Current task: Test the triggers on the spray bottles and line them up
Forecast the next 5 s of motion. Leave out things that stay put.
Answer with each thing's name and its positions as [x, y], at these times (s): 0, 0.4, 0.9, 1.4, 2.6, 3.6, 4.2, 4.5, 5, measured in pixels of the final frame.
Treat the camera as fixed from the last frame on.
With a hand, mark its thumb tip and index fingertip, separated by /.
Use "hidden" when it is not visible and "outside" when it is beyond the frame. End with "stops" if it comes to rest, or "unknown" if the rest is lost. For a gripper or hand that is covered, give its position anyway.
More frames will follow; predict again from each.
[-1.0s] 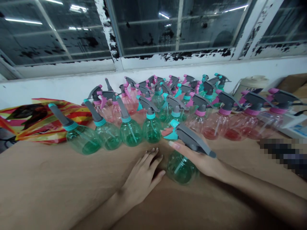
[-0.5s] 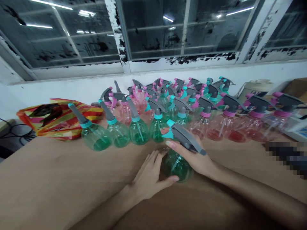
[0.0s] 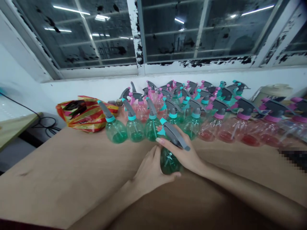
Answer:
green spray bottle: [170, 156] [132, 166] [86, 144] [92, 134] [97, 129] stops
green spray bottle: [115, 129] [115, 129] [115, 129] [115, 133] [142, 166] [191, 158] [192, 153] stops
left hand: [179, 174]/[165, 141] [140, 180]/[133, 151] [93, 151]/[84, 140] [96, 140]/[90, 131] [138, 192]/[133, 157] [179, 177]/[172, 144] [178, 167]/[172, 147] stops
right hand: [158, 141]/[162, 135] [131, 176]/[136, 139] [118, 144]/[121, 134] [105, 131]/[112, 118] [137, 176]/[143, 155] [184, 140]/[176, 132] [185, 134]/[181, 131] [188, 134]/[188, 139] [186, 136]/[179, 131]

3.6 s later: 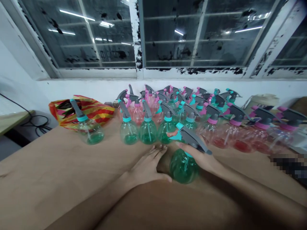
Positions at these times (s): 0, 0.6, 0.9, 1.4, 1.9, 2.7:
left hand: [172, 183]/[166, 148] [171, 172]/[166, 151] [171, 173]/[167, 151] [171, 174]/[168, 152] [172, 178]/[167, 153] [172, 179]/[168, 154]
right hand: [178, 143]/[170, 135] [179, 137]/[176, 134] [182, 137]/[182, 142] [179, 139]/[173, 134] [179, 140]/[171, 134] unknown

